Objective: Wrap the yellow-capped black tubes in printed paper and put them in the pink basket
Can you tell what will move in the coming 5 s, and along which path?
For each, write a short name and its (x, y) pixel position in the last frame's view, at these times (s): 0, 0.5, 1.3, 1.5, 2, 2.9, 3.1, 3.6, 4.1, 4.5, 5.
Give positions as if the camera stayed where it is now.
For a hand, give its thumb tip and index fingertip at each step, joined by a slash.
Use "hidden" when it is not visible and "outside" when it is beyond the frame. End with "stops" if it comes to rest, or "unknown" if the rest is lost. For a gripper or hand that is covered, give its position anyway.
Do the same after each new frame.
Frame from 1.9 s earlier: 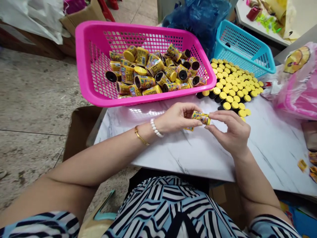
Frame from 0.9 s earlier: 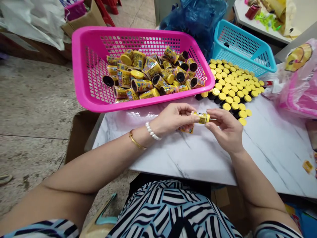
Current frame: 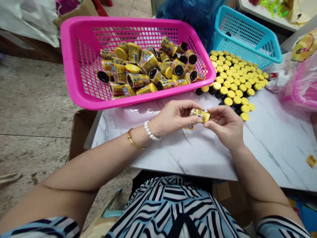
yellow-capped black tube in printed wrapper: (200, 116) (200, 122) (156, 61) stops
yellow-capped black tube: (227, 102) (227, 102) (227, 103) (224, 104) (225, 107) (225, 107) (225, 107) (223, 106) (224, 107) (213, 112) (217, 112)
yellow printed wrapper sleeve: (189, 127) (190, 124) (191, 119) (195, 119) (204, 115) (201, 115) (202, 115) (199, 115) (199, 111) (197, 111) (205, 111)
left hand: (206, 122)/(205, 113) (207, 111)/(199, 120) (190, 120)/(186, 122) (194, 117)/(192, 118) (206, 124)/(205, 111) (205, 118)/(202, 115) (205, 116)/(201, 116) (203, 112)/(197, 117) (196, 105)/(197, 109) (197, 105)/(194, 108) (200, 105)/(198, 105)
right hand: (203, 127)/(207, 110) (203, 127)/(204, 109) (226, 107)/(228, 103) (225, 107)/(226, 105) (206, 117)/(204, 120) (202, 121)/(202, 125) (200, 120)/(200, 125) (224, 110)/(225, 105) (228, 111)/(229, 100) (218, 112)/(218, 107) (216, 118)/(230, 110)

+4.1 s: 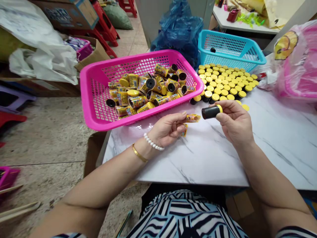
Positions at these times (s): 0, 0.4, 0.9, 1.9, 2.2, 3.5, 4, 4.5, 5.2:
yellow-capped black tube: (212, 112) (204, 117) (206, 116) (197, 123) (194, 122) hidden (156, 94) stops
yellow printed wrapper sleeve: (193, 118) (192, 118) (197, 117) (195, 122) (193, 122) hidden (157, 94) stops
yellow-capped black tube: (237, 118) (237, 118) (237, 118) (237, 118) (237, 118) (241, 114) (217, 120) stops
yellow printed wrapper sleeve: (185, 130) (185, 130) (185, 130) (185, 130) (185, 130) (185, 130) (183, 129) (195, 129) (197, 122)
left hand: (188, 114)/(190, 117) (189, 114)/(187, 117) (191, 113)/(191, 113) (196, 130)/(195, 119) (196, 126)/(195, 119) unknown
right hand: (215, 114)/(217, 104) (208, 117)/(209, 112) (207, 122)/(218, 113) (199, 128)/(200, 118) (199, 128)/(200, 119) (228, 116)/(243, 117) (220, 119)/(224, 120) (195, 130)/(196, 128) (201, 124)/(198, 125)

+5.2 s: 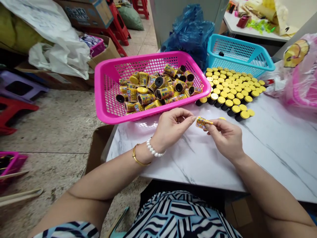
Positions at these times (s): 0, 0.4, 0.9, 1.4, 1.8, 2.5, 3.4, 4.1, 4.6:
yellow-capped black tube: (222, 120) (222, 120) (222, 120) (220, 121) (210, 118) (212, 121) (201, 126) (199, 123) (196, 126)
yellow printed wrapper sleeve: (203, 123) (202, 124) (202, 125) (198, 120) (197, 117) (201, 120) (199, 126) (197, 122) (195, 125)
left hand: (198, 119)/(195, 120) (201, 126)/(198, 123) (202, 128)/(198, 128) (196, 115)/(192, 117) (196, 112)/(190, 115) (202, 117)/(198, 120) (207, 130)/(203, 124) (203, 126)/(201, 121) (206, 130)/(199, 127)
right hand: (207, 125)/(203, 125) (204, 128)/(201, 129) (203, 129)/(199, 130) (218, 121)/(216, 115) (213, 122)/(213, 112) (211, 125)/(217, 117) (204, 133)/(206, 123) (204, 129)/(206, 122) (201, 134)/(205, 126)

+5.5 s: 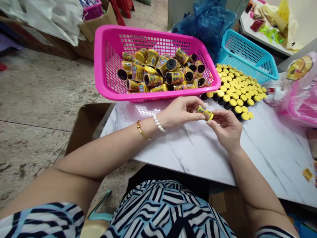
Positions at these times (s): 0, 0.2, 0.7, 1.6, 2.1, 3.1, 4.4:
yellow-capped black tube: (206, 114) (207, 114) (206, 121) (204, 120) (203, 119) (205, 115) (204, 125)
yellow printed wrapper sleeve: (204, 112) (205, 113) (204, 120) (203, 119) (202, 117) (204, 115) (203, 124)
left hand: (207, 119)/(206, 111) (206, 120)/(207, 112) (215, 123)/(206, 123) (214, 111)/(206, 125) (212, 110)/(205, 124) (209, 111)/(203, 114) (212, 114)/(202, 123)
right hand: (207, 123)/(213, 114) (209, 120)/(211, 115) (210, 127)/(211, 119) (207, 127)/(209, 116) (209, 124)/(210, 117) (207, 122)/(211, 115) (206, 128)/(208, 123)

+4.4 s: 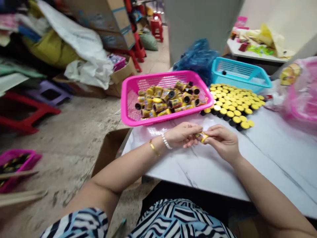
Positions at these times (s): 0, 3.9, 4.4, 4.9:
yellow printed wrapper sleeve: hidden outside (238, 140) (210, 136)
right hand: (204, 140)/(204, 135) (294, 157)/(300, 142) (240, 139)/(238, 126) (215, 122)/(209, 121)

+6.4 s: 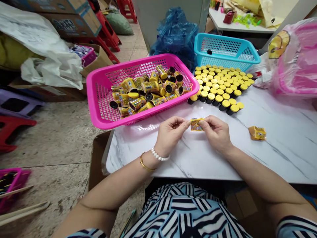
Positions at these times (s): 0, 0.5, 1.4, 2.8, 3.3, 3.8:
yellow-capped black tube: (193, 99) (193, 99) (195, 103) (194, 125) (193, 127) (191, 125)
yellow printed wrapper sleeve: (197, 124) (196, 125) (185, 114) (190, 125) stops
left hand: (194, 122)/(189, 126) (194, 124)/(192, 124) (188, 114)/(184, 117) (197, 127)/(195, 124) (198, 131)/(196, 125) (197, 128)/(195, 123)
right hand: (201, 121)/(201, 126) (200, 123)/(201, 129) (195, 106)/(198, 100) (198, 132)/(199, 121) (197, 133)/(198, 127) (195, 129)/(197, 127)

